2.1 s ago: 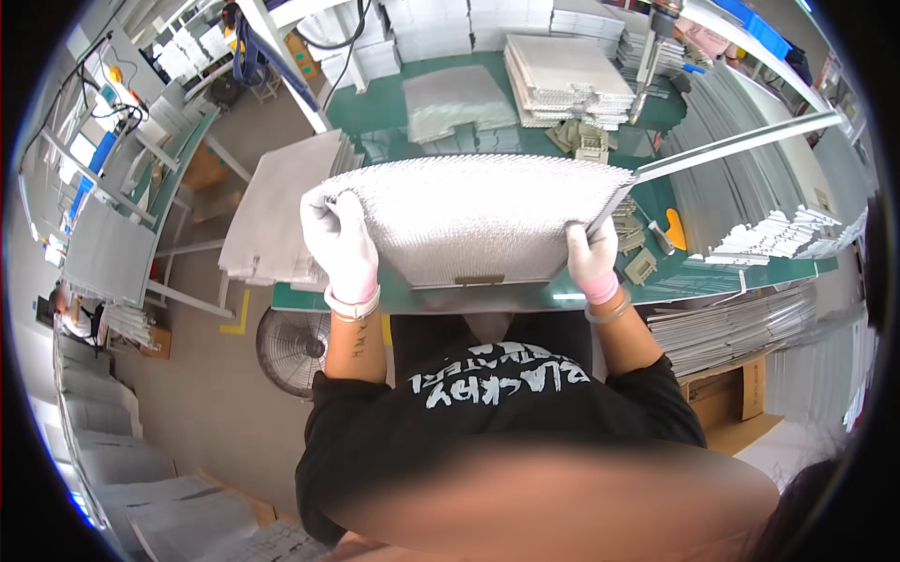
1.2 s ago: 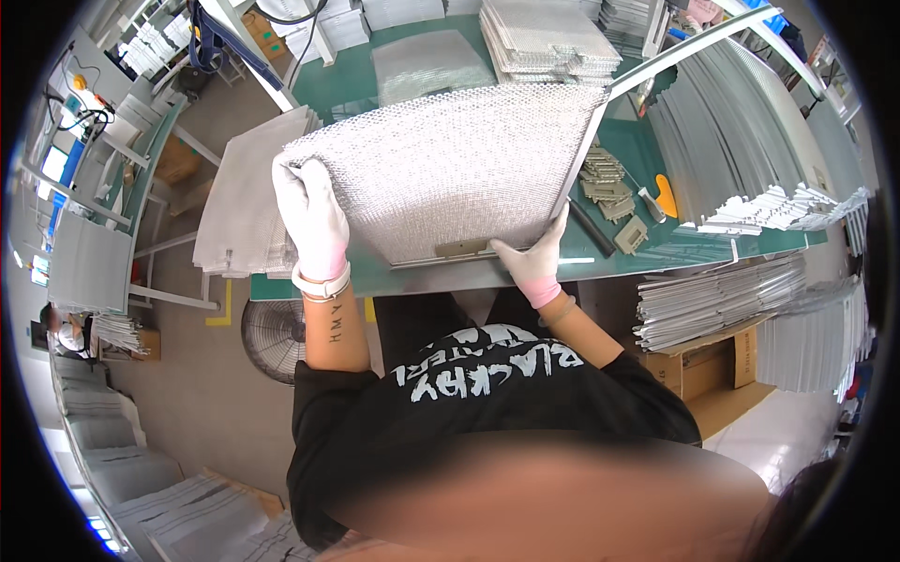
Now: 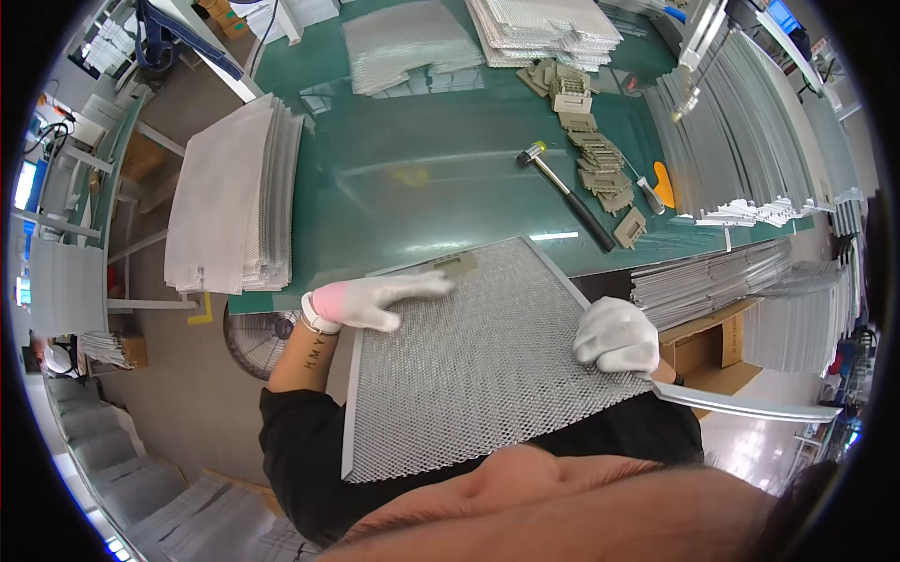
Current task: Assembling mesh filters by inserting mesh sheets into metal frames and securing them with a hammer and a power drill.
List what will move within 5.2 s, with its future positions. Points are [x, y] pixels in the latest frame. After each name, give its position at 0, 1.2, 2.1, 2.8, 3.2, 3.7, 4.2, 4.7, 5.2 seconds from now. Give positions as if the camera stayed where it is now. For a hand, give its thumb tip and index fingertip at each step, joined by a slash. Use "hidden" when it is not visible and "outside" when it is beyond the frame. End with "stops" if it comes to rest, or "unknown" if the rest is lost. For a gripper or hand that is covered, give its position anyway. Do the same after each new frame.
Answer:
metal-framed mesh filter: [478, 358] [472, 287] [484, 348] [485, 251] [459, 188] [475, 339] [476, 339] [440, 157] [441, 182]
left hand: [393, 341]/[442, 304] [311, 372]/[345, 335] [436, 288]/[453, 259] [291, 318]/[330, 272] [304, 205]/[300, 193] [393, 306]/[413, 272] [383, 275]/[387, 248] [391, 237]/[369, 218] [301, 188]/[292, 172]
right hand: [599, 378]/[597, 365] [630, 280]/[599, 260] [631, 353]/[613, 329] [588, 231]/[591, 220] [572, 148]/[567, 140] [591, 344]/[577, 330] [611, 330]/[587, 323] [568, 120]/[561, 119] [572, 140]/[564, 136]

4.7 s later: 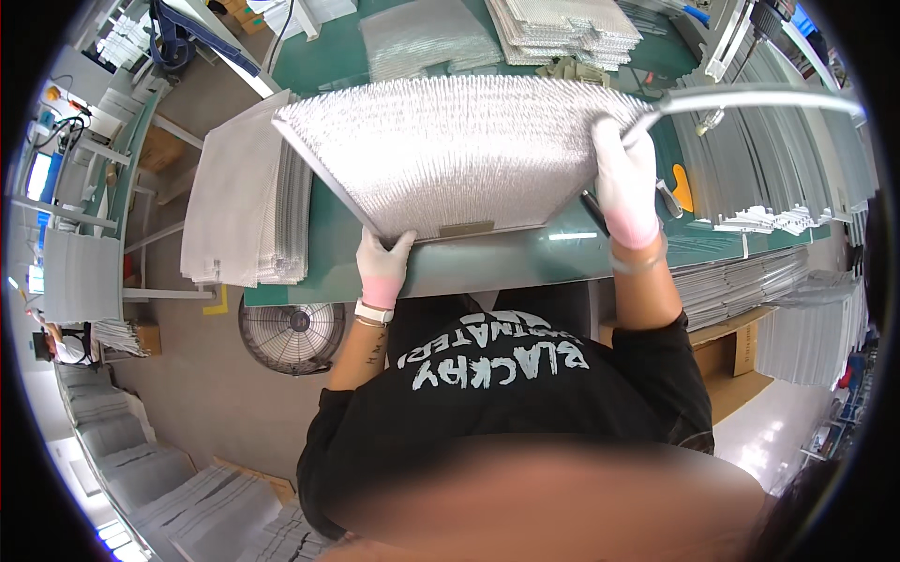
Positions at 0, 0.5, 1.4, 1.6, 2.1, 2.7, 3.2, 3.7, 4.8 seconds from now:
metal-framed mesh filter: [461, 155] [460, 180] [467, 178] [462, 178] [463, 198] [438, 211] [424, 199] [418, 202] [382, 166]
left hand: [410, 232]/[388, 212] [321, 182]/[312, 166] [309, 165]/[298, 152] [309, 163]/[299, 148] [323, 171]/[318, 164] [322, 185]/[295, 169] [315, 165]/[266, 160] [299, 160]/[266, 145] [557, 170]/[578, 167]
right hand: [589, 122]/[582, 121] [592, 142]/[584, 138] [621, 110]/[603, 43] [624, 117]/[594, 47] [594, 153]/[513, 107] [490, 158]/[419, 136] [492, 138]/[385, 127] [476, 138]/[378, 125] [601, 219]/[601, 192]

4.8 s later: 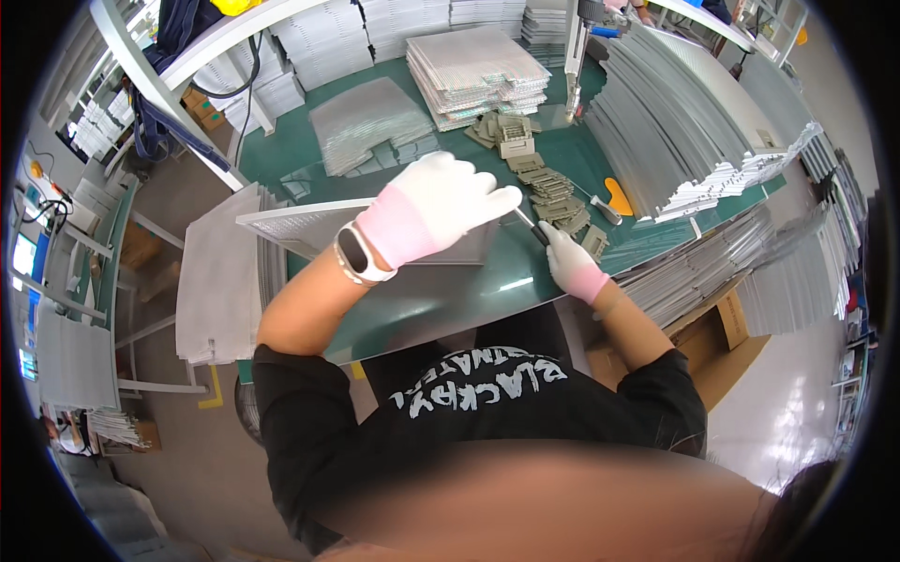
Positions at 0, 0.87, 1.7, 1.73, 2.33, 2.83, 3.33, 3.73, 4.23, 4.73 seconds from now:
metal-framed mesh filter: [345, 232] [371, 215] [374, 220] [375, 221] [384, 199] [381, 196] [380, 197] [377, 217] [374, 217] [400, 235]
black-handled hammer: [537, 230] [704, 152] [532, 241] stops
orange power drill with screw feeder: [584, 21] [584, 21] [584, 21] [584, 21] [510, 19] [512, 23] [483, 40] [461, 55] [454, 88] [544, 29]
left hand: [482, 208]/[500, 201] [499, 190]/[477, 164] [506, 205]/[481, 213] [506, 206]/[484, 214] [512, 168]/[495, 170] [512, 175]/[496, 179] [512, 178]/[505, 170] [514, 188]/[508, 173] [502, 186]/[492, 177] [458, 290]/[448, 283]
right hand: [548, 248]/[543, 224] [668, 215]/[668, 157] [557, 208]/[552, 192] [567, 192]/[567, 177] outside outside outside outside/[427, 5] [482, 6]/outside outside

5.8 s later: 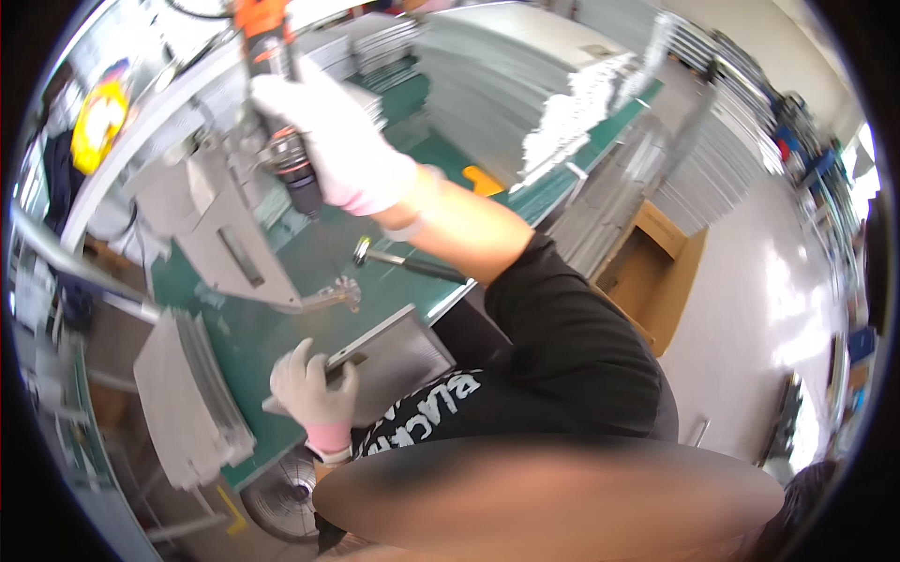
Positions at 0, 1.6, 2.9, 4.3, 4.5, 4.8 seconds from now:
metal-framed mesh filter: [387, 365] [383, 365] [395, 372] [426, 370] [427, 368] [415, 367]
orange power drill with screw feeder: [274, 112] [401, 88] [359, 93] [248, 298] [257, 289] [268, 261]
left hand: [339, 363]/[324, 359] [362, 361]/[336, 340] [382, 376]/[359, 372] [412, 375]/[397, 356] [413, 376]/[397, 361] [398, 370]/[381, 354]
right hand: [260, 86]/[254, 84] [352, 21]/outside outside [273, 325]/[209, 273] [285, 314]/[218, 274] [296, 255]/[227, 225]

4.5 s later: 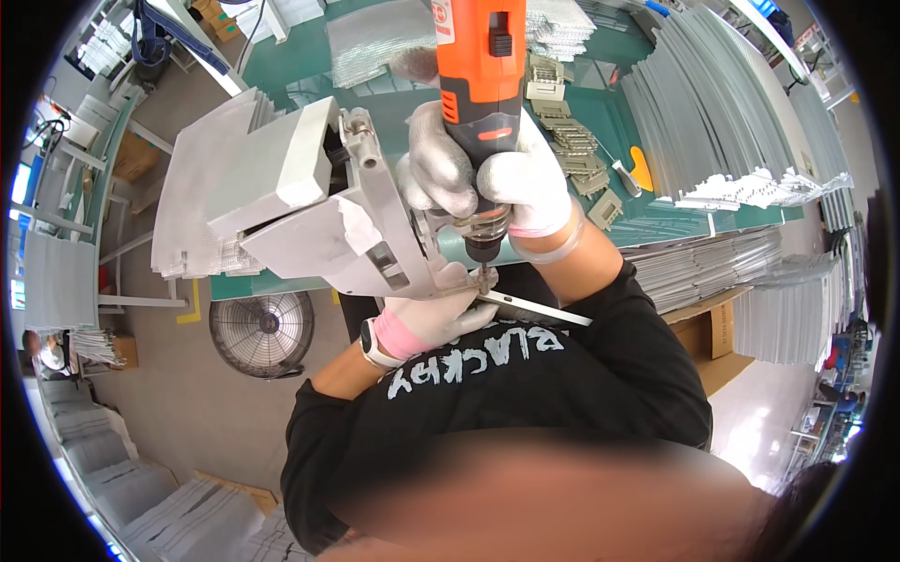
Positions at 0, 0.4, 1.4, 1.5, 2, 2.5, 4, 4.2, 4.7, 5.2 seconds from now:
metal-framed mesh filter: [506, 306] [497, 298] [589, 190] [663, 174] [788, 95] hidden hidden hidden hidden hidden
orange power drill with screw feeder: [471, 126] [522, 106] outside stops
notched mesh sheet: hidden hidden [206, 174] [206, 174] [207, 178] [290, 95] [407, 180] stops
thin translucent mesh sheet: hidden hidden hidden hidden [404, 28] [404, 28] [372, 18] [360, 11] [365, 21] [371, 35]
left hand: [486, 304]/[483, 280] [478, 289]/[474, 264] [296, 191]/[268, 157] [237, 223]/[202, 207] [219, 270]/[195, 237] [304, 289]/[262, 221] [321, 57]/[310, 55] [309, 57]/[293, 48] [311, 50]/[299, 26] [315, 59]/[305, 46]
right hand: [482, 181]/[394, 71] [576, 131]/[468, 22] [692, 243]/[713, 185] [765, 253]/[784, 222] [819, 172]/[816, 179] [608, 203]/[614, 179] [424, 26]/[434, 6] [423, 8]/outside [427, 11]/[427, 1] [444, 16]/outside

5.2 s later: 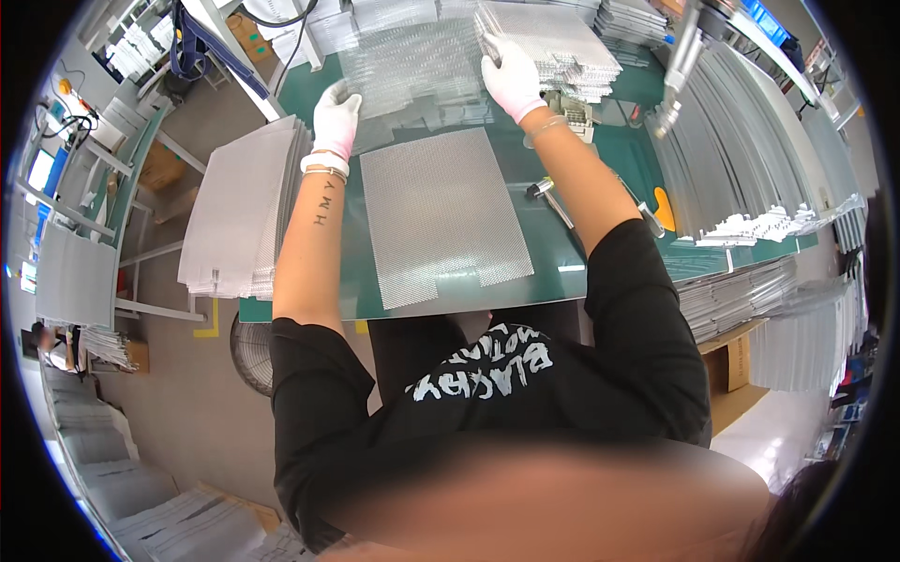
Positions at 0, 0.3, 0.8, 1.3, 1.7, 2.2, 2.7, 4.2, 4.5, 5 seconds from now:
thin translucent mesh sheet: [418, 77] [410, 136] [438, 211] [437, 215] [441, 215] [436, 210] [435, 210] [450, 211] [450, 211] hidden
shiny notched mesh sheet: hidden hidden hidden hidden [542, 40] [542, 40] [542, 40] [548, 27] [460, 67] [444, 195]
left hand: [356, 93]/[346, 79] [359, 181]/[342, 170] [393, 279]/[368, 265] [394, 283]/[369, 268] [396, 287]/[368, 266] [398, 287]/[386, 252] [399, 286]/[386, 252] [414, 283]/[401, 246] [440, 246]/[445, 212] [404, 256]/[364, 223]
right hand: [484, 59]/[483, 41] [506, 146]/[508, 118] [511, 254]/[514, 227] [509, 258]/[511, 231] [513, 266]/[517, 241] [514, 263]/[517, 230] [518, 255]/[520, 225] [557, 38]/[590, 32] [506, 201]/[553, 135] [528, 252]/[543, 193]

